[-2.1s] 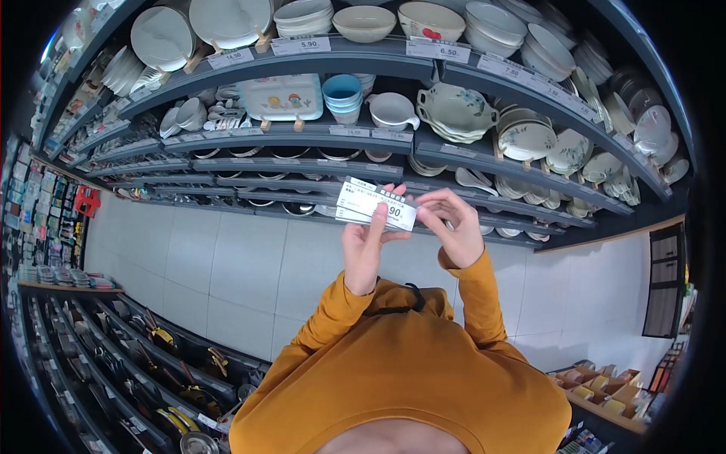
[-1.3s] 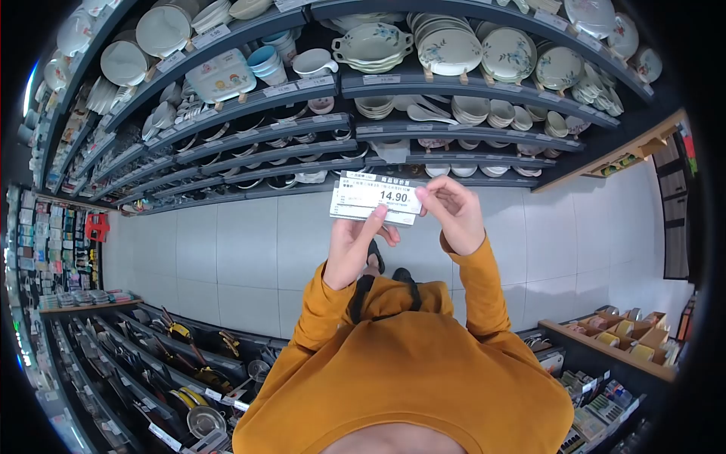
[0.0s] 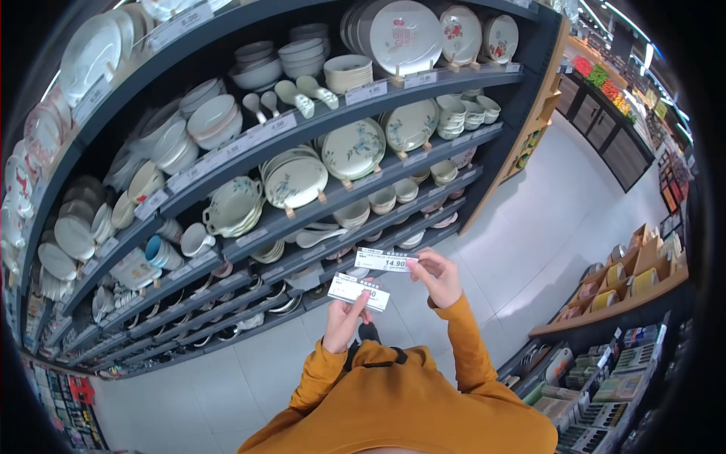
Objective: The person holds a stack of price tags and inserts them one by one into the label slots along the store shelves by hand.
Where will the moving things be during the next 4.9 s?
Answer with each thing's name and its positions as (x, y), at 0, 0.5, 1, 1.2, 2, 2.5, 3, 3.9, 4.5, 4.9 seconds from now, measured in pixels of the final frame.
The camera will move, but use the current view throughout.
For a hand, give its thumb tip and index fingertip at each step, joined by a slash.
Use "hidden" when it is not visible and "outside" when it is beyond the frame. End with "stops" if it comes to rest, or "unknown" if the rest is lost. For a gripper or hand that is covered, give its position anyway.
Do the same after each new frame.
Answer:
stack of white price tags: (358, 293) (410, 213) (499, 171) (504, 168) (500, 163) (498, 147) (449, 251) (374, 318) (287, 359) (197, 417)
14.90 price tag: (385, 261) (444, 155) (483, 58) (474, 58) (477, 68) (475, 70) (475, 70) (475, 70) (475, 70) hidden
4.50 price tag: (358, 292) (410, 211) (498, 169) (504, 166) (498, 160) (495, 143) (450, 240) (379, 299) (285, 341) (190, 400)
21.50 price tag: hidden hidden hidden hidden hidden hidden hidden (374, 320) (288, 360) (196, 416)
left hand: (366, 293)/(370, 282) (417, 213)/(420, 218) (504, 167)/(505, 173) (509, 163)/(510, 170) (502, 159)/(503, 165) (503, 139)/(501, 144) (462, 240)/(460, 241) (384, 312)/(395, 308) (291, 355)/(307, 356) (195, 416)/(208, 413)
right hand: (410, 267)/(409, 264) (465, 159)/(462, 152) (501, 61)/(498, 60) (489, 56)/(486, 56) (492, 64)/(485, 62) (509, 138)/(512, 143) (474, 234)/(481, 235) (405, 298)/(393, 284) (305, 340)/(294, 328) (201, 402)/(194, 391)

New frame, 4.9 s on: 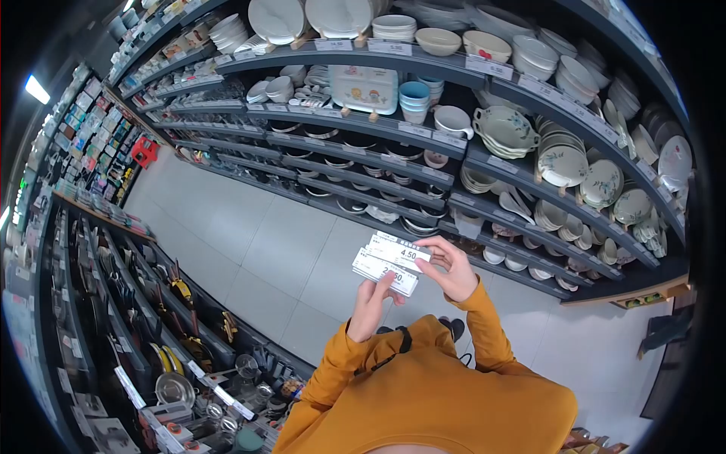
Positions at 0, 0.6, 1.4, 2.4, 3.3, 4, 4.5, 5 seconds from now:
stack of white price tags: (385, 272) (317, 194) (240, 156) (225, 158) (478, 261) (592, 237) (606, 248) (621, 243)
4.50 price tag: (399, 251) (337, 191) (273, 155) (257, 158) (524, 255) (631, 140) (621, 136) (626, 151)
21.50 price tag: (385, 271) (317, 194) (240, 157) (224, 159) (478, 261) (592, 237) (606, 248) (621, 243)
left hand: (389, 271)/(403, 277) (319, 188)/(335, 199) (242, 151)/(252, 158) (225, 154)/(234, 162) (482, 265)/(487, 276) (597, 239)/(598, 245) (612, 249)/(611, 248) (627, 244)/(624, 241)
right hand: (419, 263)/(415, 246) (343, 182)/(338, 168) (253, 149)/(260, 136) (233, 157)/(243, 144) (541, 276)/(546, 273) (649, 151)/(649, 151) (647, 149)/(644, 147) (654, 170)/(652, 160)

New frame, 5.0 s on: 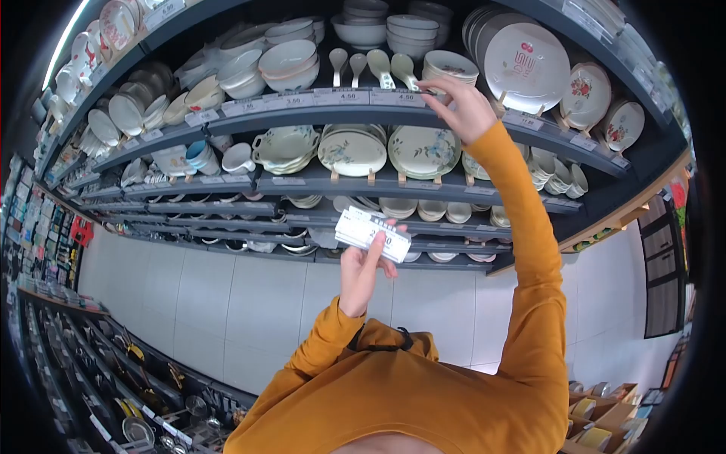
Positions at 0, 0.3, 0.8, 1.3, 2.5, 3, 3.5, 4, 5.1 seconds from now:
stack of white price tags: (373, 235) (381, 248) (384, 289) (263, 325) (251, 299) (285, 266) (294, 255) (302, 252) (177, 296)
21.50 price tag: (373, 234) (387, 242) (392, 279) (271, 318) (349, 173) (354, 174) (353, 179) stops
6.50 price tag: hidden hidden hidden hidden (261, 299) (290, 270) (299, 260) (309, 254) (199, 262)
left hand: (380, 233)/(393, 226) (399, 245)/(406, 244) (400, 290)/(410, 287) (269, 329)/(286, 326) (254, 302)/(265, 286) (290, 265)/(299, 254) (301, 255)/(307, 242) (311, 249)/(319, 237) (172, 294)/(186, 286)
right hand: (428, 100)/(425, 87) (423, 259)/(432, 255) (432, 285)/(441, 290) (300, 324)/(313, 325) (368, 181)/(370, 178) (371, 175)/(371, 174) (369, 181)/(363, 177) (345, 212)/(346, 218) (194, 268)/(196, 258)

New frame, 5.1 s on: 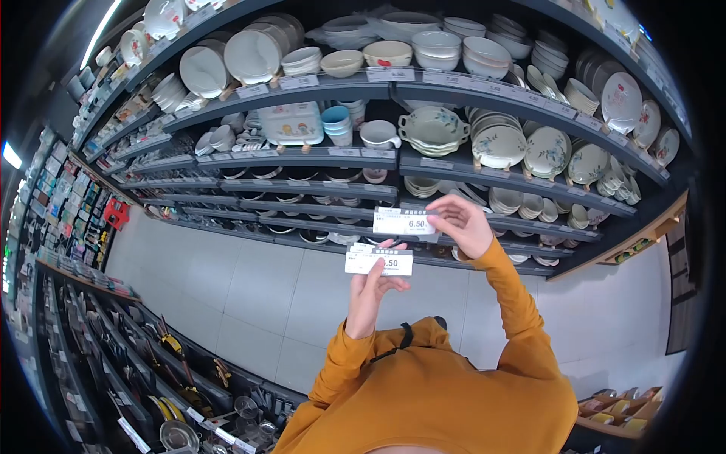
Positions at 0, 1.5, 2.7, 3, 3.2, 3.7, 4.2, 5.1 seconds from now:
stack of white price tags: (379, 261) (298, 172) (277, 167) (267, 174) (247, 190) (194, 231) (198, 206) (218, 165)
6.50 price tag: (404, 221) (337, 65) (340, 77) stops
16.50 price tag: (379, 262) (300, 176) (281, 168) (276, 172) (259, 183) (245, 171) (294, 144) (286, 151)
15.80 price tag: hidden hidden hidden hidden hidden (193, 232) (198, 206) (218, 165)
left hand: (379, 257)/(392, 248) (296, 169)/(310, 163) (280, 161)/(288, 156) (269, 171)/(280, 172) (248, 188)/(260, 190) (191, 229)/(204, 223) (195, 202)/(209, 201) (217, 163)/(227, 163)
right hand: (432, 221)/(429, 210) (349, 60)/(343, 56) (301, 154)/(312, 158) (294, 160)/(302, 164) (270, 176)/(274, 177) (251, 172)/(256, 167) (301, 144)/(303, 141) (262, 140)/(267, 146)

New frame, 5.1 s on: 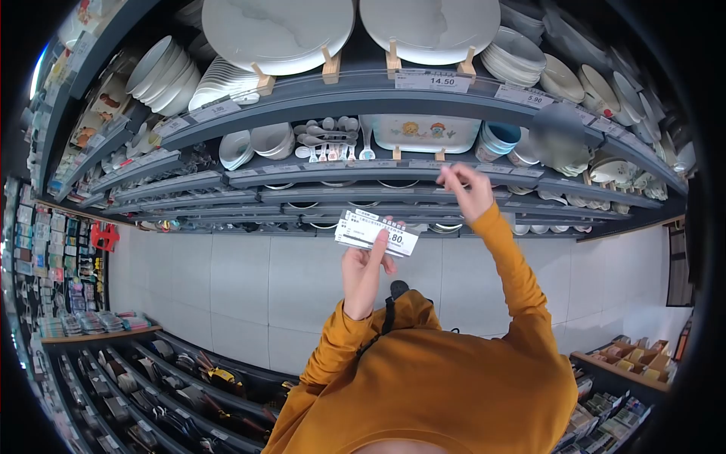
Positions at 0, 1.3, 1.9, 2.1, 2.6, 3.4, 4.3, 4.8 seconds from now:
stack of white price tags: (375, 234) (216, 332) (236, 335) (240, 341) (241, 341) (286, 330) (306, 328) (304, 315)
15.80 price tag: (377, 234) (231, 323) (254, 304) (246, 167) (292, 68) (284, 90) stops
38.50 price tag: hidden hidden (236, 336) (240, 342) (242, 342) (286, 331) (306, 329) (304, 316)
left hand: (384, 234)/(390, 224) (221, 339)/(231, 336) (233, 337)/(249, 329) (236, 344)/(252, 329) (240, 345)/(252, 328) (286, 335)/(301, 318) (310, 341)/(320, 298) (309, 326)/(315, 284)
right hand: (442, 176)/(444, 183) (239, 340)/(250, 341) (262, 324)/(265, 310) (256, 195)/(254, 171) (305, 69)/(306, 59) (297, 93)/(298, 80) (325, 276)/(310, 272) (344, 300)/(327, 293)

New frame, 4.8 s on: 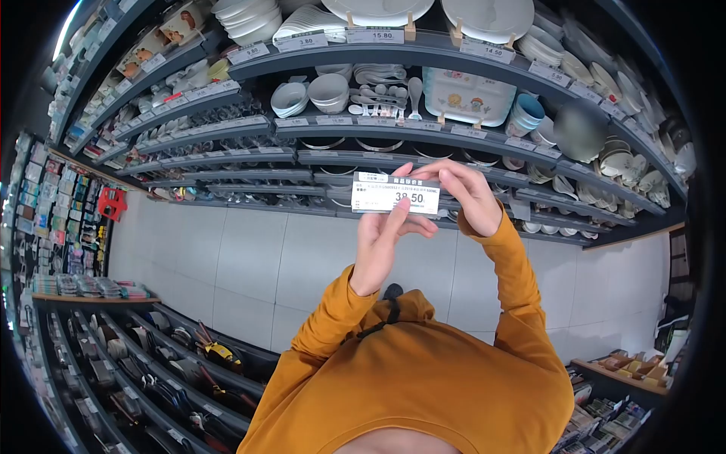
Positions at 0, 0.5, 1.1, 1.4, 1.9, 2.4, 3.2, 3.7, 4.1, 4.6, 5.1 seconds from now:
stack of white price tags: (395, 195) (379, 194) (214, 243) (151, 277) (127, 273) (113, 242) (93, 246) (89, 226) (95, 204) stops
38.50 price tag: (395, 196) (380, 194) (223, 239) (155, 269) (129, 265) (106, 223) (89, 221) (90, 201) (94, 184) (108, 174) (122, 168)
left hand: (405, 199)/(406, 169) (389, 194)/(390, 167) (216, 245)/(230, 236) (148, 275)/(159, 274) (122, 275)/(135, 272) (108, 242)/(116, 236) (90, 242)/(95, 238) (86, 223)/(91, 218) (92, 201)/(99, 197) (93, 200)/(98, 196) (89, 203)/(94, 200)
right hand: (440, 175)/(419, 176) (422, 194)/(426, 193) (246, 235)/(255, 244) (161, 269)/(172, 270) (128, 264)/(136, 264) (105, 223)/(111, 222) (89, 225)/(91, 221) (89, 201)/(91, 199) (95, 184)/(96, 182) (108, 175)/(111, 173) (122, 167)/(124, 166)

